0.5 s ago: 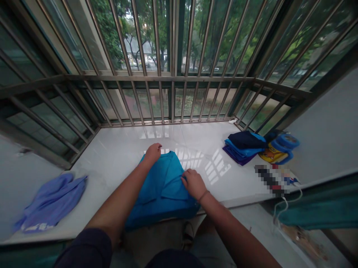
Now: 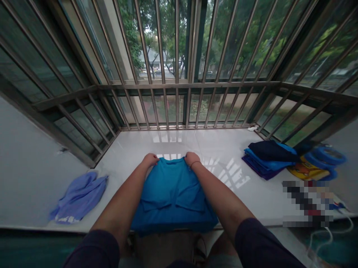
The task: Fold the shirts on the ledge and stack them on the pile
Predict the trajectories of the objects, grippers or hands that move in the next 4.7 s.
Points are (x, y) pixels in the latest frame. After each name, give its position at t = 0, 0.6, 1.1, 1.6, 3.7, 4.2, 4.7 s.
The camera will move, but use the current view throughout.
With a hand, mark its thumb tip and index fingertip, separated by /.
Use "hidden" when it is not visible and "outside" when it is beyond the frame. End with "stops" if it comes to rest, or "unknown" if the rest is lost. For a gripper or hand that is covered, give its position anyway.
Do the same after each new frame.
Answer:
turquoise T-shirt: (172, 192) (172, 206) (173, 207) (172, 208) (178, 209) (182, 216) (183, 215)
left hand: (162, 157)/(158, 159) (145, 206)/(148, 207) (153, 216)/(158, 210) unknown
right hand: (183, 157)/(186, 154) (202, 211)/(196, 202) (197, 195)/(200, 189) (198, 210)/(197, 209) (219, 231)/(217, 232) (227, 242)/(225, 247) (235, 221)/(231, 213)

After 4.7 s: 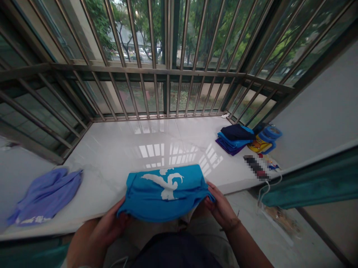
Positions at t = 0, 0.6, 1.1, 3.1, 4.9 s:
turquoise T-shirt: (166, 192) (165, 180) (191, 172) (236, 130) (236, 130)
lavender printed T-shirt: (48, 196) (48, 196) (48, 196) (71, 179) (168, 187)
right hand: (207, 187)/(205, 183) (197, 177)/(200, 178) (206, 159)/(208, 157) (196, 204)/(192, 197) (234, 119)/(234, 124)

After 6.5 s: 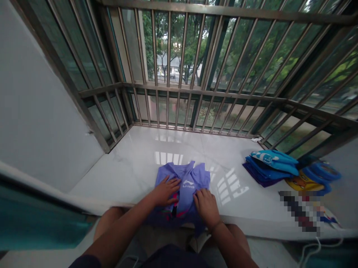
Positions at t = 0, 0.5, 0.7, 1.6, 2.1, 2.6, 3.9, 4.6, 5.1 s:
lavender printed T-shirt: (182, 194) (175, 195) (175, 195) (180, 183) (180, 180) (177, 182) (177, 192) (179, 197) (180, 184)
left hand: (177, 201)/(183, 186) (142, 180)/(144, 174) (130, 178)/(129, 172) (176, 165)/(174, 156) (169, 158)/(168, 153) (139, 167)/(140, 164) (145, 180)/(144, 181) (145, 174)/(142, 175) unknown
right hand: (195, 196)/(194, 194) (207, 199)/(208, 188) (209, 199)/(210, 189) (194, 169)/(195, 162) (195, 160)/(195, 154) (189, 163)/(191, 157) (194, 198)/(193, 201) (221, 184)/(221, 186) (242, 162)/(245, 160)

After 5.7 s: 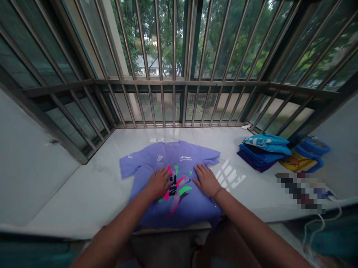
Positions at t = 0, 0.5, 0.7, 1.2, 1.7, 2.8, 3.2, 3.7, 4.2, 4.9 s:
lavender printed T-shirt: (175, 182) (172, 189) (172, 189) (171, 188) (177, 187) (172, 188) (171, 189) (171, 188) (168, 187) (168, 187)
left hand: (170, 180)/(171, 170) (167, 198)/(169, 184) (160, 189)/(161, 179) (123, 169)/(122, 170) (141, 194)/(140, 183) (130, 185)/(135, 182) (126, 186)/(131, 185) (133, 191)/(137, 186) (140, 196)/(141, 196) (134, 191)/(140, 182)
right hand: (194, 177)/(195, 166) (210, 182)/(211, 174) (201, 181)/(202, 171) (177, 188)/(179, 176) unknown

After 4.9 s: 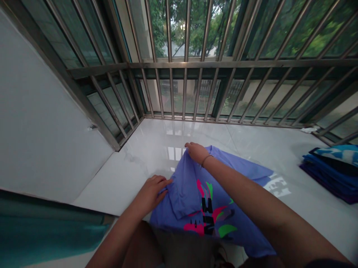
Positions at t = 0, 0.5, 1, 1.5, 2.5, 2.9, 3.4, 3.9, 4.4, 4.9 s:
lavender printed T-shirt: (208, 197) (208, 195) (213, 194) (213, 194) (231, 199) (219, 198) (218, 199) (214, 197) (219, 197) (213, 195)
left hand: (166, 190)/(172, 182) (155, 183)/(156, 184) (178, 175)/(185, 169) (180, 165)/(178, 156) (211, 149)/(215, 149) (206, 150)/(209, 150) (210, 151)/(213, 147) (249, 214)/(246, 209) (243, 186)/(235, 188) (245, 205)/(242, 206)
right hand: (190, 149)/(186, 147) (193, 150)/(187, 146) (185, 190)/(183, 175) (243, 192)/(244, 184) (268, 175)/(267, 169) (245, 224)/(242, 221) (251, 197)/(244, 186) (257, 189)/(254, 188) (250, 192)/(248, 182) (261, 187)/(255, 184)

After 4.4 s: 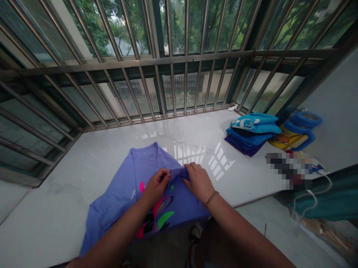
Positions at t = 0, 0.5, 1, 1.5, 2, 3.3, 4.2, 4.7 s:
lavender printed T-shirt: (147, 195) (146, 194) (147, 194) (150, 195) (150, 195) (151, 195) (147, 206) (152, 204)
left hand: (171, 174)/(170, 179) (178, 190)/(177, 191) (183, 176)/(184, 165) (163, 152)/(160, 145) (164, 148)/(162, 140) (135, 151)/(131, 153) (117, 189)/(119, 188) (120, 179)/(118, 177)
right hand: (186, 176)/(184, 167) (195, 167)/(192, 166) (196, 167)/(196, 169) (172, 205)/(169, 187) (171, 209)/(169, 189) (158, 147)/(162, 144) (165, 174)/(166, 173) (171, 161)/(172, 161)

